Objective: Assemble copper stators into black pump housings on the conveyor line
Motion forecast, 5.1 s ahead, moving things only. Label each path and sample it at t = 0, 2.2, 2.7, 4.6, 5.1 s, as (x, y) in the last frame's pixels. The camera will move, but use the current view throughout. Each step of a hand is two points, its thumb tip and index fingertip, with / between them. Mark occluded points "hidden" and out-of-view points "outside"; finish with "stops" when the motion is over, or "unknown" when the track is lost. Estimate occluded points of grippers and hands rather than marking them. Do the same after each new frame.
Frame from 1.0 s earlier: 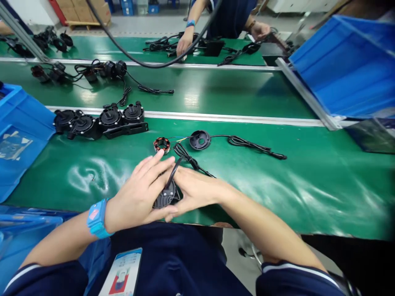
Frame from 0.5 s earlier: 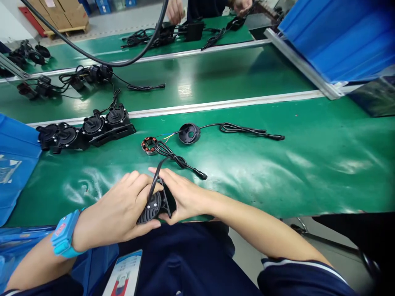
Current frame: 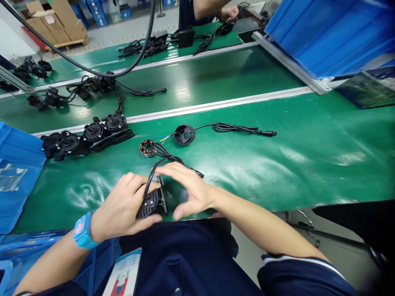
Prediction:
assembled black pump with cable: (152, 201) (342, 89) (332, 89) stops
copper stator wired to black cap: (83, 92) hidden hidden hidden (123, 82)
copper stator wired to black cap: (73, 88) hidden hidden hidden (149, 84)
left hand: (159, 216)/(158, 185) (166, 209)/(167, 188) (168, 210)/(167, 187) (178, 205)/(182, 183) (176, 203)/(180, 183)
right hand: (164, 208)/(155, 167) (375, 79)/(389, 100) (359, 84)/outside unknown

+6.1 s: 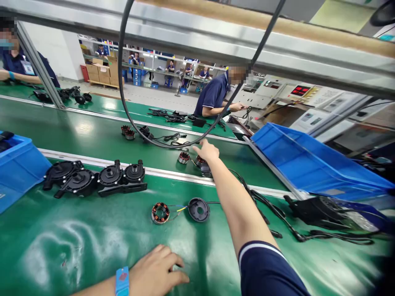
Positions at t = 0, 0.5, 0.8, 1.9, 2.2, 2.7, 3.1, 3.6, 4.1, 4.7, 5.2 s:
black pump housing: (135, 174) (135, 174) (135, 174) (126, 200) (126, 216) (133, 256) (154, 265) (158, 261) (103, 261) (109, 243) (111, 244)
copper stator wired to black cap: (160, 213) (160, 213) (160, 213) (169, 245) (168, 241) (175, 289) (165, 264) (162, 259) (101, 263) (109, 246) (113, 246)
copper stator wired to black cap: (184, 158) (187, 160) (173, 172) (150, 207) stops
copper stator wired to black cap: (188, 163) (182, 162) (179, 162) (156, 189) stops
copper stator wired to black cap: (126, 131) (126, 131) (126, 131) (126, 131) (126, 131) (126, 131) (126, 131) (126, 131) (126, 131) (171, 141) (165, 155)
copper stator wired to black cap: (130, 135) (130, 135) (130, 135) (130, 135) (130, 135) (130, 135) (130, 135) (130, 135) (130, 135) (175, 146) (171, 158)
left hand: (179, 290)/(187, 280) outside/(189, 280) outside/(188, 280) (130, 219)/(124, 215) (116, 216)/(113, 197) (140, 271)/(118, 269) outside/(154, 237) (175, 293)/(151, 227) (121, 270)/(74, 240) (116, 249)/(102, 229) (119, 248)/(107, 235)
right hand: (193, 148)/(200, 145) (183, 163)/(188, 162) (171, 175)/(176, 174) (184, 270)/(179, 267) (173, 262)/(170, 253) outside outside/(165, 239) outside/(158, 239) (192, 230)/(191, 208) (170, 146)/(173, 139) (169, 156)/(170, 154)

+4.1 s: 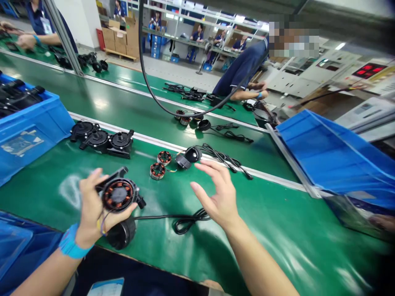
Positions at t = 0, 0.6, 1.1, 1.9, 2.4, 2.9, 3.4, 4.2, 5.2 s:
black pump housing: (120, 193) (126, 196) (130, 197) (125, 189) (112, 190) (129, 193) (163, 226) (159, 221) (161, 240)
copper stator wired to black cap: (118, 195) (124, 193) (128, 194) (123, 189) (109, 193) (129, 199) (167, 236) (163, 225) (168, 231)
copper stator wired to black cap: (180, 115) (184, 118) (177, 130) (155, 155) stops
copper stator wired to black cap: (185, 121) (188, 123) (183, 134) (166, 166) stops
left hand: (132, 205)/(99, 173) (128, 194)/(119, 177) (130, 193)/(122, 182) (129, 192)/(120, 180) (124, 194)/(97, 196) (134, 219)/(116, 228) (174, 249)/(163, 247) (158, 248)/(163, 237) (156, 253)/(159, 245)
right hand: (193, 185)/(195, 168) (183, 123)/(187, 116) (181, 132)/(182, 130) (197, 145)/(192, 133) (198, 188)/(195, 181) outside/(159, 229) (216, 259)/(224, 222) (199, 259)/(190, 209) (181, 264)/(171, 210)

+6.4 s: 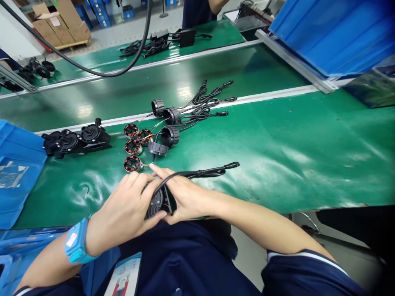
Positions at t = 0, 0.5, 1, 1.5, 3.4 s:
black pump housing: (162, 201) (156, 201) (149, 199) (178, 191) (329, 92)
copper stator wired to black cap: (157, 200) (152, 200) (154, 197) (177, 191) hidden
left hand: (162, 211)/(162, 184) (167, 212)/(156, 178) (162, 216)/(142, 191) (180, 205)/(174, 184) (195, 206)/(196, 184)
right hand: (164, 219)/(150, 164) (163, 225)/(153, 171) (188, 170)/(190, 172) (192, 194)/(189, 171) (339, 90)/outside

